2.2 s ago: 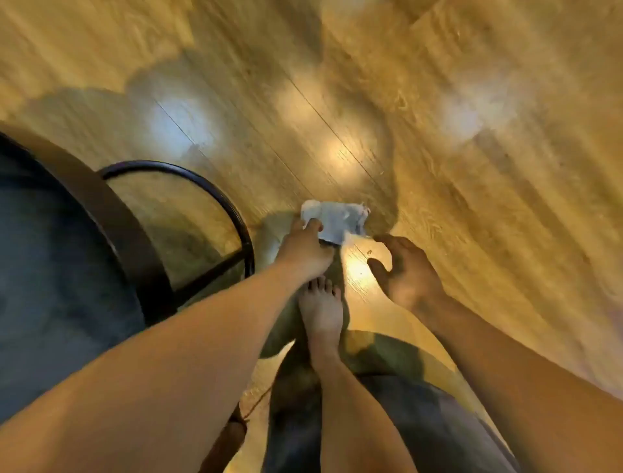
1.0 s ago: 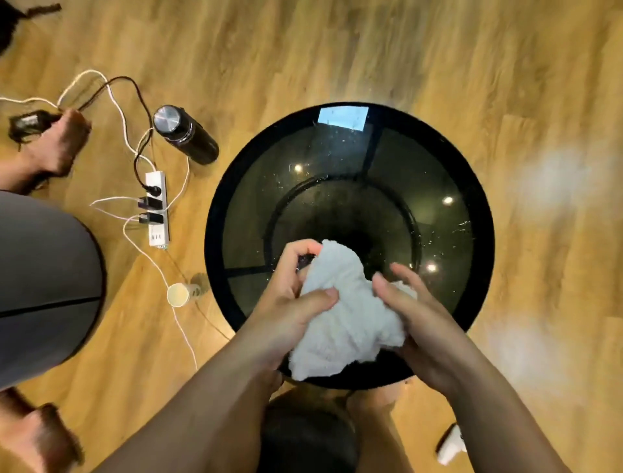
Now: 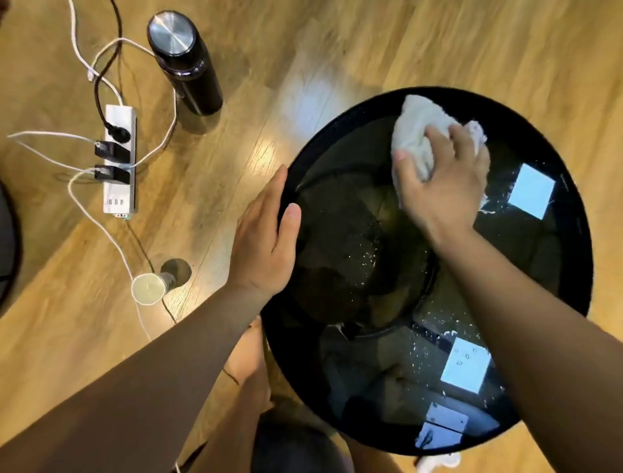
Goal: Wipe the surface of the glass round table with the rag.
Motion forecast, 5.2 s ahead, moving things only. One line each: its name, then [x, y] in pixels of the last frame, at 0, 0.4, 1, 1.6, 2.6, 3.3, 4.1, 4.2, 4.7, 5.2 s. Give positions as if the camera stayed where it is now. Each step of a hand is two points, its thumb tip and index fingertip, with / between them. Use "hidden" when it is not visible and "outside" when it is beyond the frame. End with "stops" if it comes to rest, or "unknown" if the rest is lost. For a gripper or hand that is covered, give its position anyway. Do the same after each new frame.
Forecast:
light grey rag: [433, 146] [336, 164] [336, 179] [458, 121] [324, 213] [328, 174] [360, 143] [338, 280] [436, 190] [378, 449]
left hand: [292, 202]/[282, 165] [285, 206]/[277, 174] [277, 203]/[278, 177] [268, 202]/[269, 178] [242, 182]/[274, 191] [256, 168]/[285, 174] [277, 192]/[274, 163] [279, 192]/[276, 162] [281, 193]/[277, 160] [336, 255]/[343, 210]
right hand: [403, 150]/[428, 131] [341, 192]/[340, 161] [317, 188]/[329, 173] [461, 94]/[478, 82] [314, 232]/[319, 212] [319, 214]/[329, 198] [351, 181]/[362, 168] [331, 296]/[337, 270] [427, 203]/[398, 179] outside/[360, 456]

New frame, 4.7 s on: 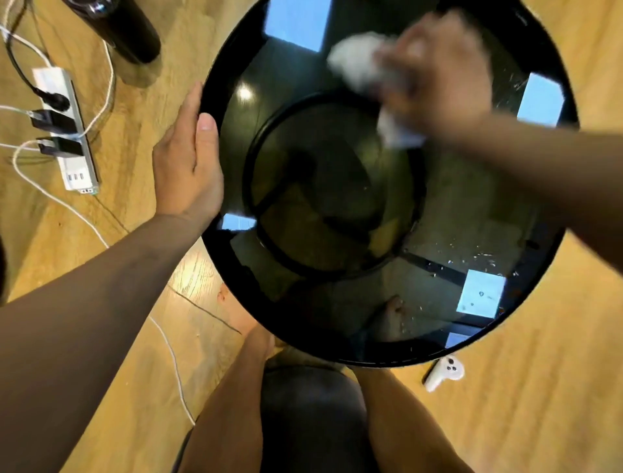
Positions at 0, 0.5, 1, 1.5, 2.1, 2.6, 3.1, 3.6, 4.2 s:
light grey rag: [375, 78] [357, 367] [474, 4] [415, 339] [532, 218] [462, 325] [393, 222] [425, 82] [511, 58]
left hand: [200, 116]/[192, 80] [278, 179]/[280, 128] [286, 183]/[279, 131] [400, 233]/[404, 182] [407, 232]/[402, 186] [452, 274]/[436, 246] [389, 211]/[361, 176] [213, 89]/[197, 59] [223, 107]/[197, 63]
right hand: [365, 96]/[333, 76] [349, 390]/[341, 376] [484, 19]/[484, 30] [426, 347]/[413, 337] [538, 223]/[550, 209] [496, 292]/[456, 288] [430, 196]/[433, 167] [376, 73]/[420, 37] [513, 64]/[523, 31]

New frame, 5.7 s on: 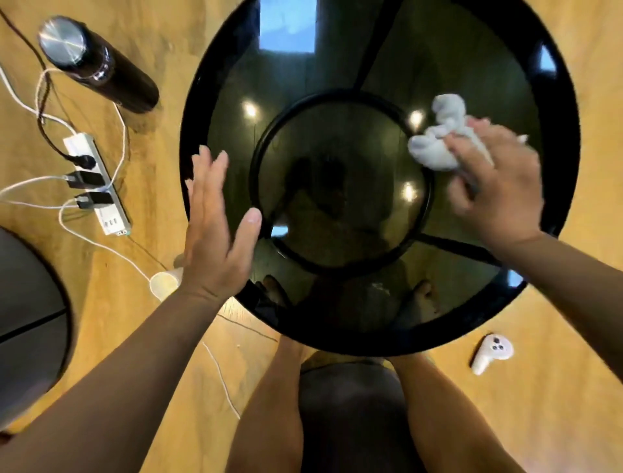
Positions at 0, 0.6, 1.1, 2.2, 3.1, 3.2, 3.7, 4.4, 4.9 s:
light grey rag: [450, 141] [291, 267] [507, 242] [239, 248] [213, 176] [208, 112] [516, 49] [534, 177] [342, 223]
left hand: [253, 210]/[224, 160] [221, 239]/[189, 201] [219, 234]/[189, 208] [140, 204]/[185, 198] [115, 142]/[154, 130] [111, 137]/[149, 129] [168, 169]/[159, 157] [200, 196]/[178, 188] [198, 197]/[177, 185]
right hand: [461, 172]/[454, 133] [257, 318]/[233, 289] [465, 272]/[475, 245] [213, 277]/[203, 240] [184, 171]/[183, 149] [165, 93]/[170, 71] [507, 29]/[527, 35] [544, 154]/[557, 136] [373, 213]/[367, 183]

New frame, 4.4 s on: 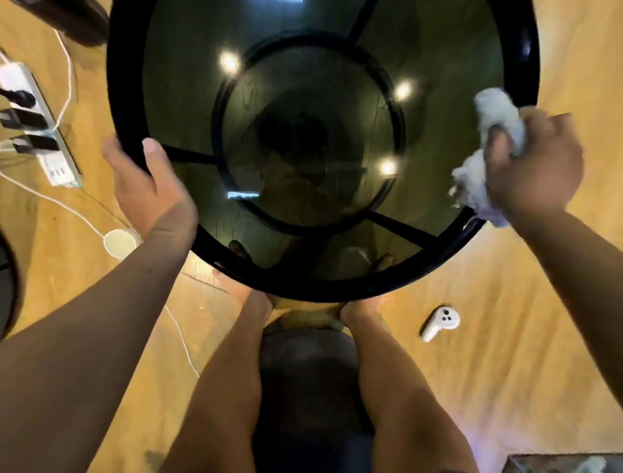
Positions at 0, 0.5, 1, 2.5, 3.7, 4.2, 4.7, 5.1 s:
light grey rag: [490, 156] [300, 188] [220, 179] outside [502, 153] [464, 53] [426, 154] [368, 54]
left hand: [145, 147]/[121, 136] [141, 147]/[119, 132] [142, 147]/[122, 134] [140, 144]/[120, 126] [475, 124]/[436, 97] [351, 190]/[323, 70] [340, 179]/[313, 54] [281, 187]/[256, 55]
right hand: [501, 133]/[516, 116] [331, 180]/[327, 148] [188, 204]/[183, 173] outside [542, 126]/[551, 102] [424, 85]/[437, 28] [412, 214]/[406, 175] [324, 56]/outside

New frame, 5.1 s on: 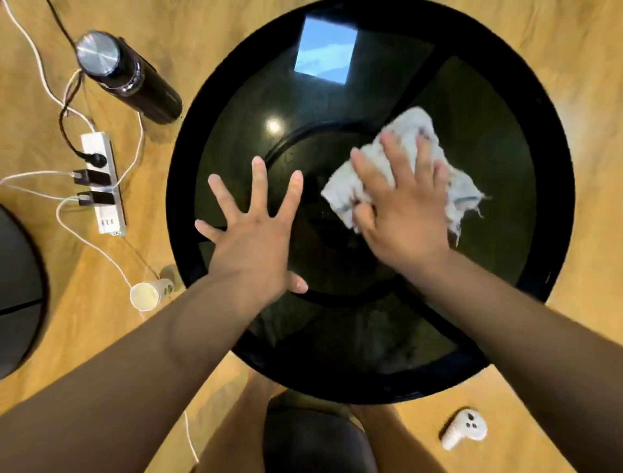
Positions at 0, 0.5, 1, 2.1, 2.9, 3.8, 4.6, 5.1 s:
light grey rag: [401, 178] [369, 325] [289, 52] [201, 280] [191, 294] [178, 159] [225, 63] [503, 92]
left hand: [304, 284]/[298, 170] [264, 273]/[252, 159] [249, 269]/[228, 167] [90, 200]/[160, 195] [36, 275]/[88, 245] [78, 162]/[106, 149] [206, 118]/[198, 115] [377, 114]/outside
right hand: [360, 175]/[358, 124] [349, 362]/[355, 328] [274, 57]/[286, 39] [187, 299]/[212, 273] [188, 371]/[209, 335] [173, 145]/[208, 126] [211, 45]/[249, 54] [477, 33]/[490, 69]

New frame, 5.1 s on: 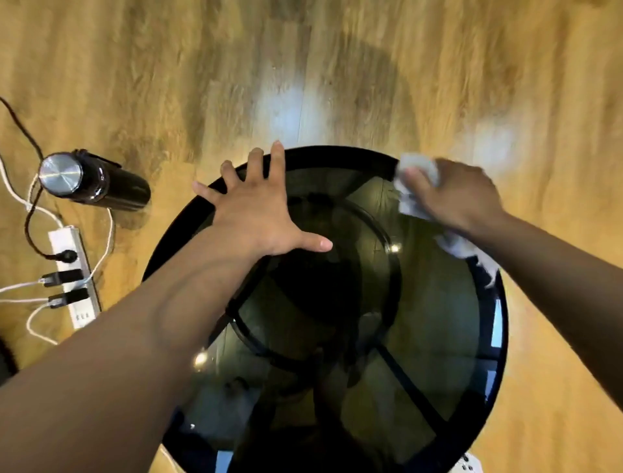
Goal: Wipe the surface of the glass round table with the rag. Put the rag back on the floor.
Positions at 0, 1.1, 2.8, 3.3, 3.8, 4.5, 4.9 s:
light grey rag: [436, 210] [406, 178] hidden hidden [65, 312] [158, 211] [212, 250]
left hand: [328, 242]/[276, 139] [389, 293]/[405, 193] unknown
right hand: [406, 164]/[423, 186] [397, 162]/[404, 168] unknown

